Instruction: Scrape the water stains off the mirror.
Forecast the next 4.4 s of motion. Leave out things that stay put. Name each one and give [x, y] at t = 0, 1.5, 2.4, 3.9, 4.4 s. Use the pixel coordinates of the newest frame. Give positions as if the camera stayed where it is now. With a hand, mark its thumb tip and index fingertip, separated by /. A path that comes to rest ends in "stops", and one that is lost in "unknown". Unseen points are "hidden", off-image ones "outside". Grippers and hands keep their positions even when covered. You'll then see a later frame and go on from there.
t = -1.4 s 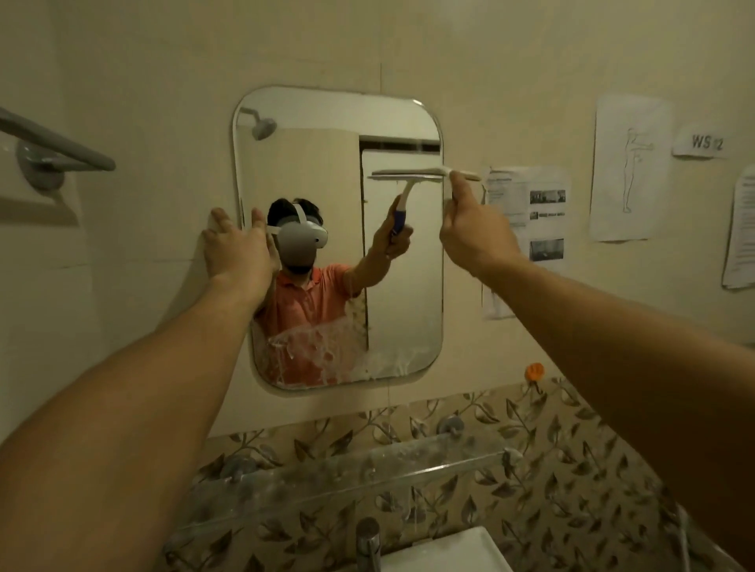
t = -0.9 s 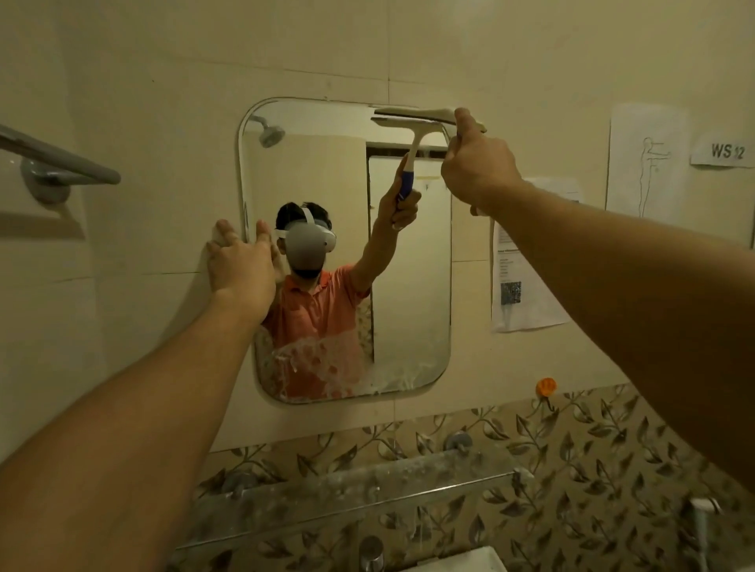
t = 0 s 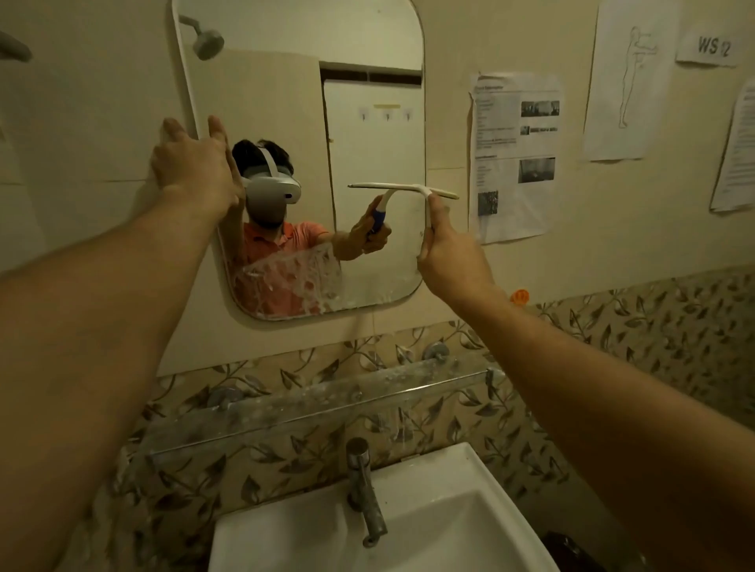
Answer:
white squeegee with blue handle: [429, 198] [399, 308] [345, 172] [307, 305] [232, 267]
left hand: [232, 197]/[210, 120] [223, 183]/[206, 115] stops
right hand: [426, 234]/[433, 186] [391, 341]/[408, 301] [350, 211]/[353, 156] [330, 358]/[331, 301] [274, 319]/[249, 263]

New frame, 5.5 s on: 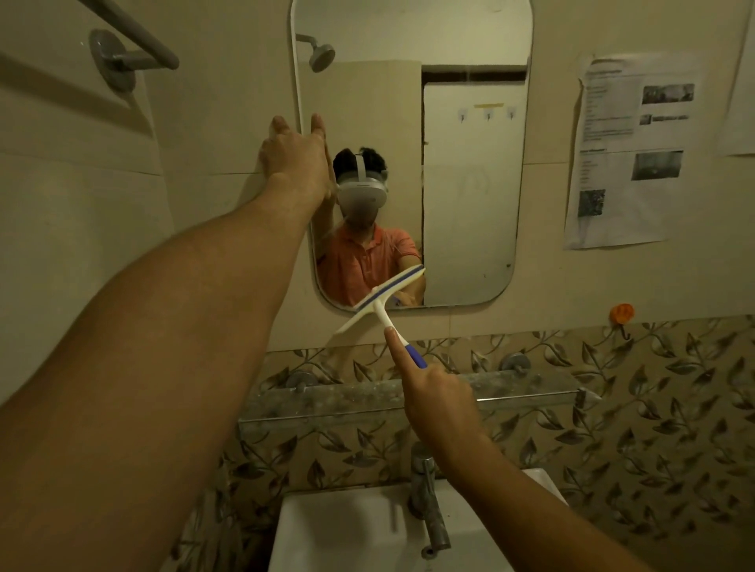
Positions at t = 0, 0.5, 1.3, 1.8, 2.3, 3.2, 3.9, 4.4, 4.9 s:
white squeegee with blue handle: [385, 318] [408, 326] [406, 246] outside outside [349, 186] [366, 298] [387, 282] [333, 217]
left hand: [328, 196]/[316, 116] [323, 194]/[318, 117] [299, 141]/[306, 130] [269, 145]/[266, 63] [263, 161]/[257, 83] [277, 150]/[290, 82] [282, 158]/[298, 85] [290, 147]/[281, 67] [278, 152]/[275, 71]
right hand: [411, 378]/[401, 323] [440, 386]/[426, 330] [415, 303]/[426, 244] [376, 44]/outside [342, 11]/outside [349, 260]/[358, 183] [371, 361]/[380, 298] [401, 336]/[406, 274] [361, 280]/[347, 219]

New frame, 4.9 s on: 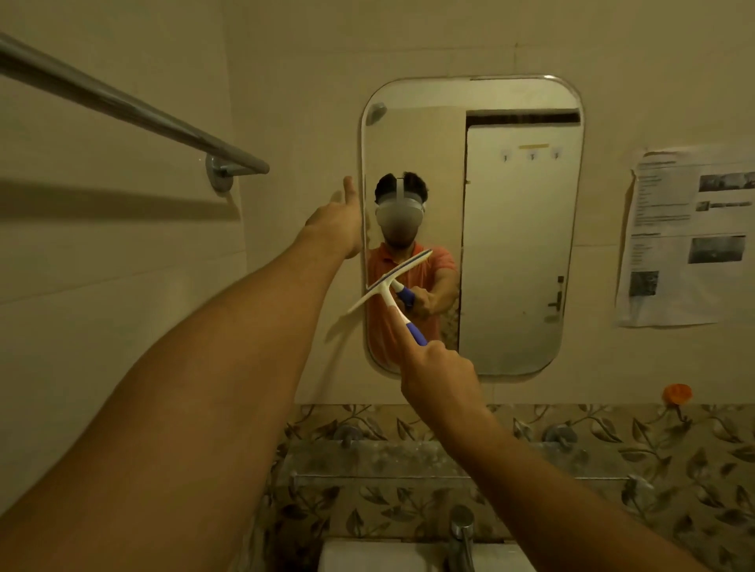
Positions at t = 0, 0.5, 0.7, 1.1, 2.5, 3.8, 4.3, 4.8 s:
white squeegee with blue handle: [390, 301] [411, 369] [438, 380] [466, 345] [457, 381] [571, 88] [564, 215] [540, 337]
left hand: [345, 241]/[347, 173] [351, 251]/[350, 180] [364, 257]/[352, 182] [371, 243]/[357, 169] [403, 272]/[375, 187] [389, 267]/[372, 181] stops
right hand: [413, 359]/[403, 304] [443, 429]/[424, 373] [472, 441]/[456, 387] [481, 405]/[487, 348] [486, 448]/[477, 393] [560, 127]/[576, 68] [554, 258]/[576, 205] [537, 387]/[558, 337]

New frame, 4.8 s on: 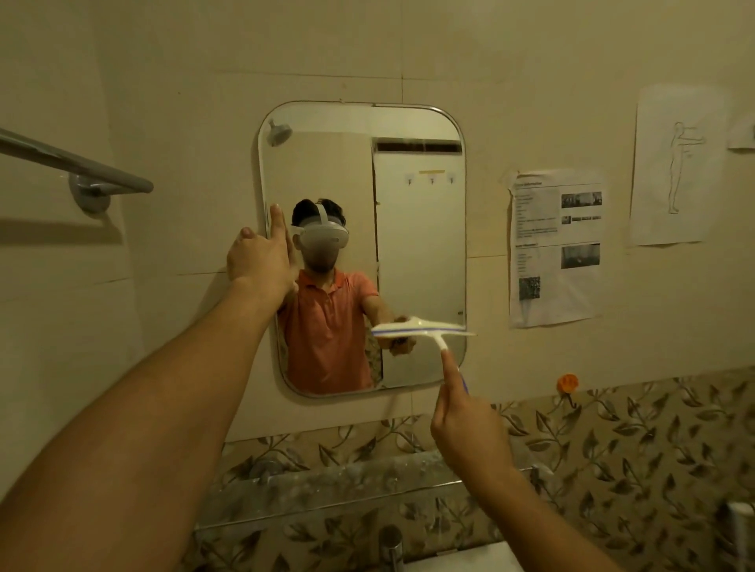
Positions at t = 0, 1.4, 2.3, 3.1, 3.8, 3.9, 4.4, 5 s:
white squeegee with blue handle: [441, 344] [411, 109] [396, 238] [414, 385] [358, 114] [357, 129] [360, 261] [377, 348]
left hand: [298, 283]/[272, 202] [295, 275]/[270, 202] [296, 279]/[270, 204] [296, 281]/[269, 203] [293, 284]/[268, 205] [295, 284]/[268, 206] [278, 297]/[251, 202] [255, 302]/[255, 207]
right hand: [442, 393]/[456, 343] [409, 146]/[421, 93] [393, 288]/[410, 231] [417, 434]/[427, 380] [356, 158]/[363, 98] [358, 185]/[364, 117] [369, 323]/[371, 259] [386, 396]/[393, 345]

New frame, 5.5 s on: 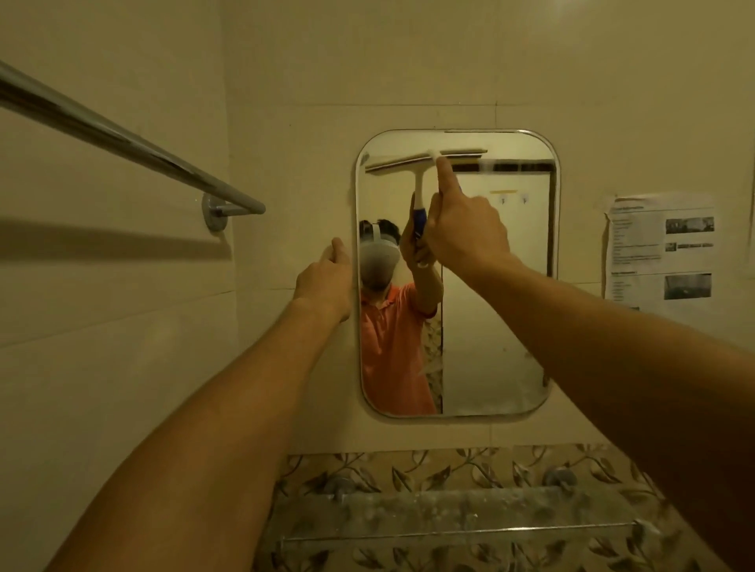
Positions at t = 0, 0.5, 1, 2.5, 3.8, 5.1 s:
white squeegee with blue handle: [439, 163] [419, 210] [422, 305] [427, 195] [488, 390] [490, 382]
left hand: [330, 301]/[334, 235] [326, 299]/[329, 229] [329, 300]/[330, 227] [364, 303]/[356, 227] [377, 305]/[366, 234] [381, 310]/[368, 235]
right hand: [437, 205]/[446, 149] [415, 266]/[429, 202] [437, 368]/[435, 309] [433, 250]/[438, 186] [504, 448]/[515, 396] [507, 449]/[513, 389]

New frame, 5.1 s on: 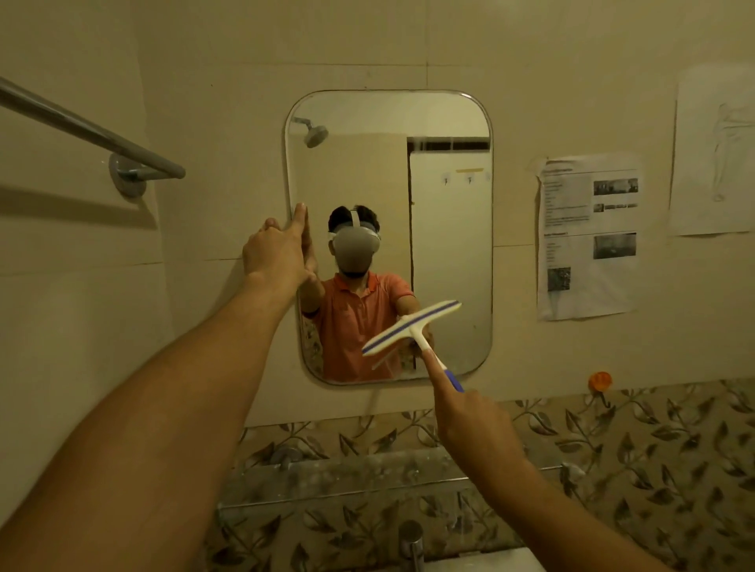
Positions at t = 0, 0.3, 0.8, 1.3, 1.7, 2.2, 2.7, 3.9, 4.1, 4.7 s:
white squeegee with blue handle: [421, 341] [432, 359] [429, 145] [435, 97] [447, 157] [447, 277] [452, 335] [505, 172] [505, 217] [484, 324]
left hand: [318, 277]/[299, 200] [318, 278]/[298, 199] [311, 273]/[298, 198] [312, 272]/[297, 197] [311, 258]/[297, 196] [313, 265]/[298, 197] [314, 275]/[299, 199] stops
right hand: [439, 404]/[439, 344] [446, 415]/[449, 357] [429, 182]/[441, 130] [435, 135]/[443, 79] [442, 191]/[453, 139] [446, 324]/[458, 269] [453, 373]/[465, 321] [497, 192]/[507, 157] [497, 237]/[509, 202] [480, 356]/[491, 315]

